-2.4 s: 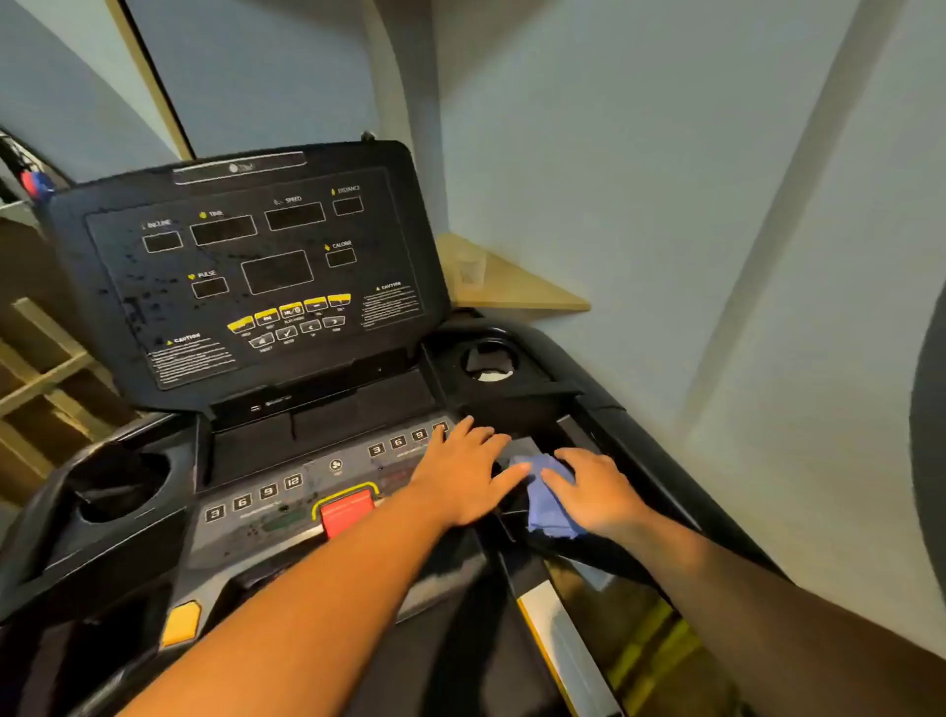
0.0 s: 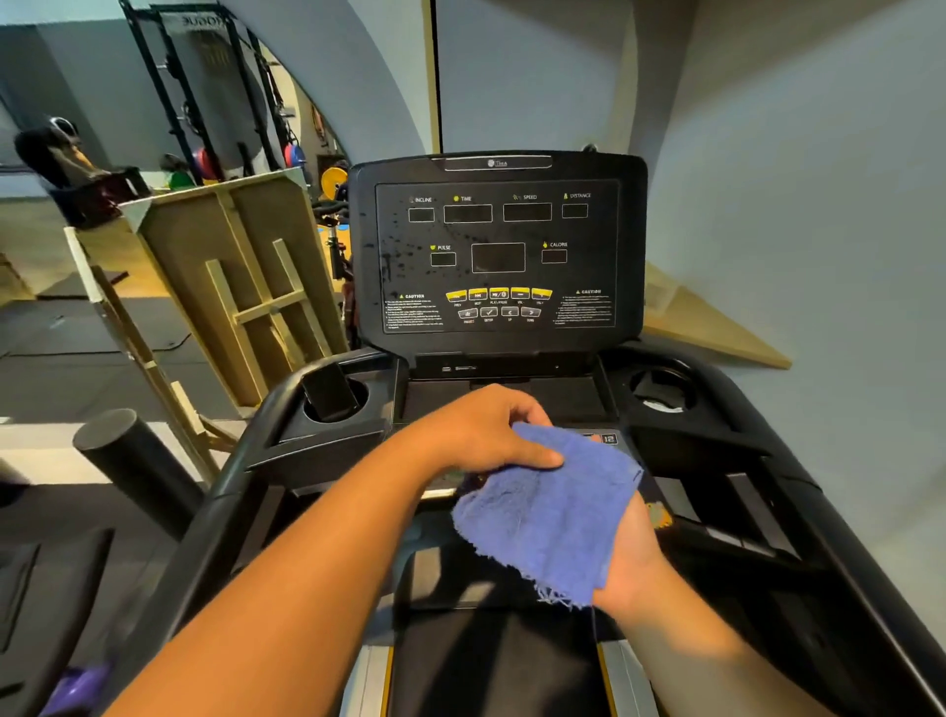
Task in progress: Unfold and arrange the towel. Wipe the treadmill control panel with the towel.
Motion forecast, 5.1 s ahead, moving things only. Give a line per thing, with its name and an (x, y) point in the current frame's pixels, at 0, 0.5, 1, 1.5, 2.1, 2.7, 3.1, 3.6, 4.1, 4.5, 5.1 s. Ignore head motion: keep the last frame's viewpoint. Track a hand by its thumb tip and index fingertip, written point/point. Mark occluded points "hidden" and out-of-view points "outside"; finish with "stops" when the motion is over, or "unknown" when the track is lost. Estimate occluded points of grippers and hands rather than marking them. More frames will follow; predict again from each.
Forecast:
blue towel: (550, 513) (565, 435) (559, 459) (573, 440) (470, 466) (477, 463) (457, 453) (466, 459) (475, 464) (447, 454) (435, 455)
left hand: (560, 460)/(547, 444) (613, 461)/(589, 474) (593, 490)/(578, 488) (359, 461)/(363, 475) (329, 501)/(332, 536) (339, 505)/(349, 519) (340, 501)/(352, 523) (339, 504)/(347, 524) (337, 504)/(346, 521) (335, 505)/(344, 517) (337, 505)/(349, 526)

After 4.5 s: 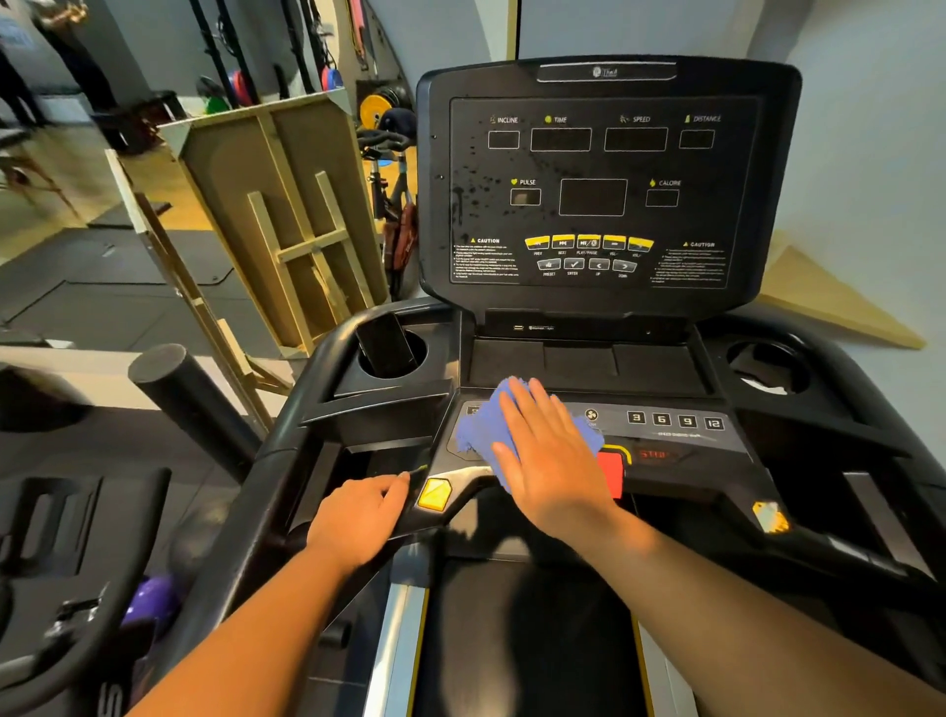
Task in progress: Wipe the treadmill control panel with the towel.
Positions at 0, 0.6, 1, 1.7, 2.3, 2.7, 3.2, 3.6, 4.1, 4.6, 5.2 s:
blue towel: (525, 429) (511, 428) (511, 440) (548, 418) (554, 426) (579, 420) (662, 438) (693, 436) (723, 454) (716, 468) (651, 446)
left hand: (397, 472)/(404, 483) (400, 472)/(410, 494) (398, 472)/(407, 486) (396, 473)/(403, 485) (397, 472)/(405, 493) (393, 472)/(400, 484) (396, 472)/(400, 487) (400, 473)/(412, 501) stops
right hand: (499, 443)/(504, 396) (466, 467)/(481, 412) (480, 484)/(487, 437) (525, 441)/(533, 400) (521, 453)/(535, 416) (548, 439)/(564, 398) (627, 449)/(651, 420) (661, 441)/(678, 412) (694, 460)/(716, 431) (685, 474)/(709, 446) (609, 460)/(626, 426)

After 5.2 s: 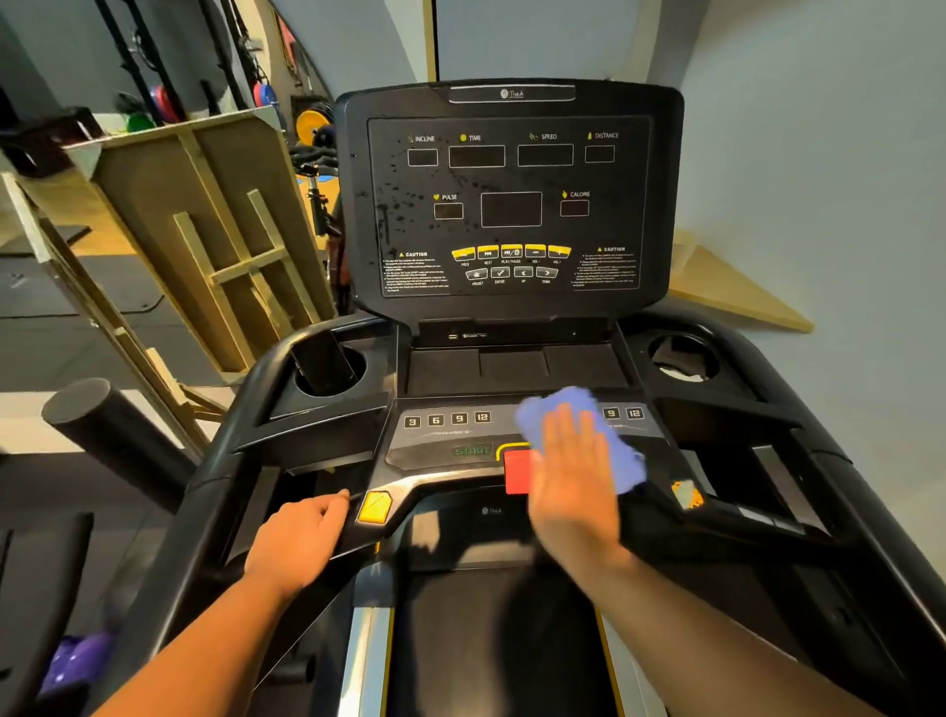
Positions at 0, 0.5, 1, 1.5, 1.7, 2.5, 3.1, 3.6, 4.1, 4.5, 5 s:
blue towel: (579, 439) (596, 436) (574, 428) (560, 429) (631, 442) (494, 429) (448, 453) (471, 447) (521, 445) (530, 444) (607, 437)
right hand: (542, 456)/(557, 423) (558, 431)/(573, 405) (535, 442)/(544, 408) (524, 448)/(529, 410) (604, 456)/(607, 424) (460, 449)/(462, 412) (426, 495)/(421, 456) (453, 486)/(444, 445) (504, 481)/(498, 445) (511, 481)/(501, 442) (589, 459)/(583, 434)

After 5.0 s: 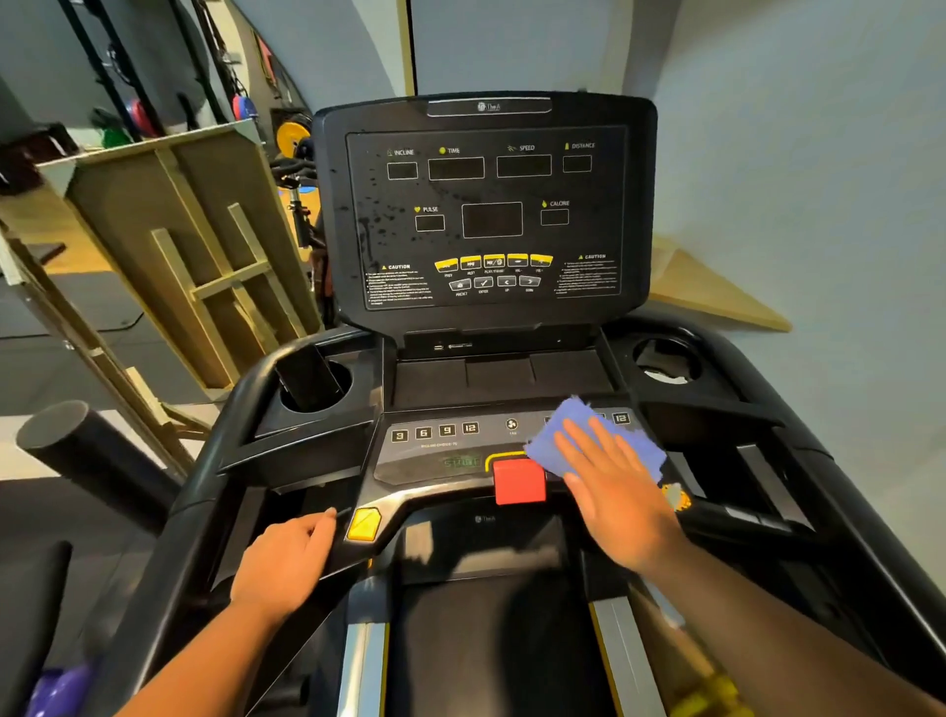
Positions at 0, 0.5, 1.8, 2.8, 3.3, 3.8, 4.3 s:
blue towel: (594, 444) (498, 447) (444, 447) (481, 438) (635, 438) (434, 453) (460, 399)
left hand: (325, 507)/(335, 542) (326, 506)/(339, 526) (324, 507)/(330, 538) (326, 510)/(332, 549) (326, 508)/(328, 552) (327, 508)/(333, 547) (332, 406)/(346, 419)
right hand: (576, 467)/(571, 440) (473, 481)/(463, 441) (409, 477)/(415, 447) (461, 463)/(456, 425) (594, 427)/(620, 406) (386, 489)/(404, 437) (474, 348)/(460, 374)

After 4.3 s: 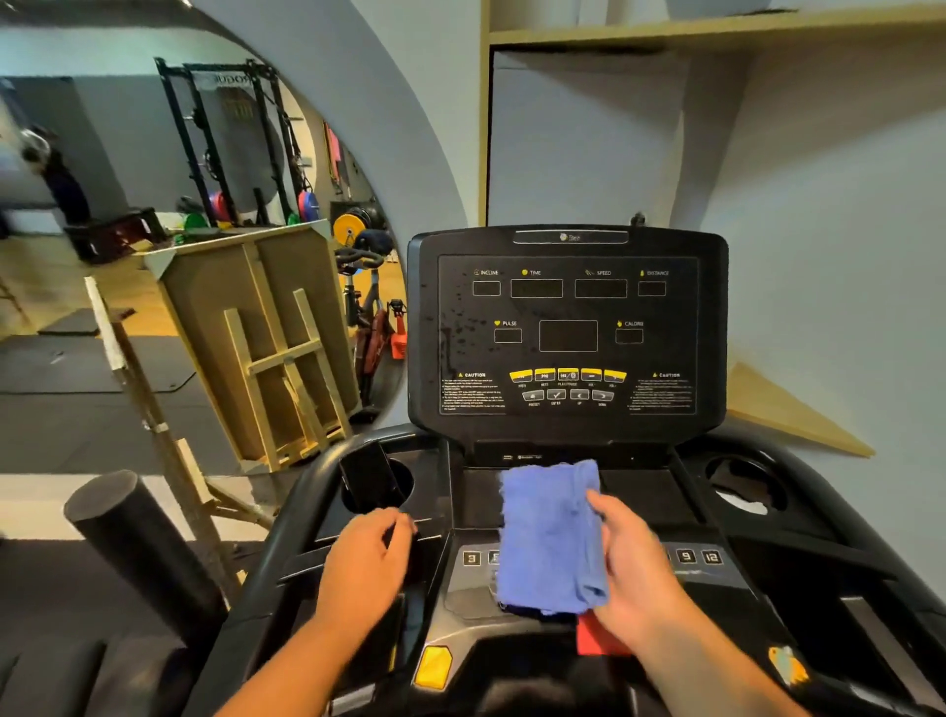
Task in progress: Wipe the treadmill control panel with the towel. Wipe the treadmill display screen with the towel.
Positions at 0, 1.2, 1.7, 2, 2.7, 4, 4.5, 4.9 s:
blue towel: (551, 535) (472, 381) (447, 370) (470, 288) (437, 351) (448, 282) (477, 329) (498, 325)
left hand: (405, 523)/(418, 538) (438, 485)/(427, 507) stops
right hand: (570, 481)/(549, 504) (462, 428)/(439, 382) (438, 416)/(413, 375) (429, 317)/(439, 271) (433, 399)/(402, 361) (442, 327)/(415, 287) (477, 374)/(444, 334) (489, 366)/(462, 324)

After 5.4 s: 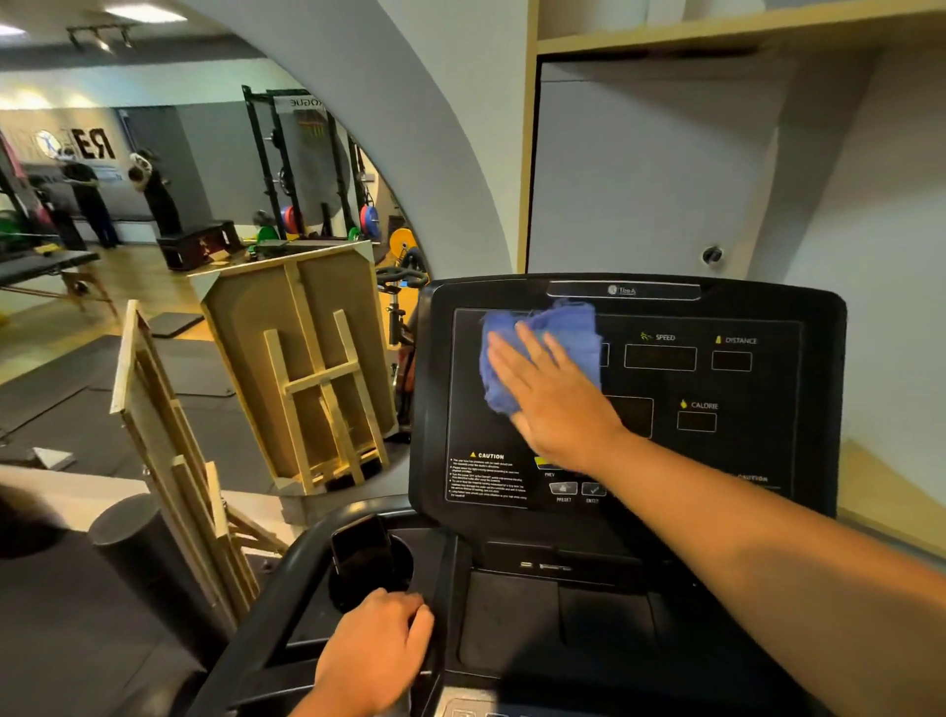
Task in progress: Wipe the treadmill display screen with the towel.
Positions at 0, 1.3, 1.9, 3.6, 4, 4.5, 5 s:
blue towel: (541, 355) (583, 503) (654, 498) (767, 315) (696, 360) (734, 358) (786, 376)
left hand: (430, 597)/(420, 620) (428, 598)/(422, 637) (426, 601)/(417, 641) (426, 591)/(433, 612) (427, 602)/(409, 638) (426, 603)/(412, 643) (427, 601)/(414, 644)
right hand: (514, 403)/(501, 342) (579, 562)/(541, 509) (639, 561)/(604, 499) (698, 328)/(722, 279) (649, 390)/(651, 336) (678, 392)/(687, 335) (724, 400)/(743, 347)

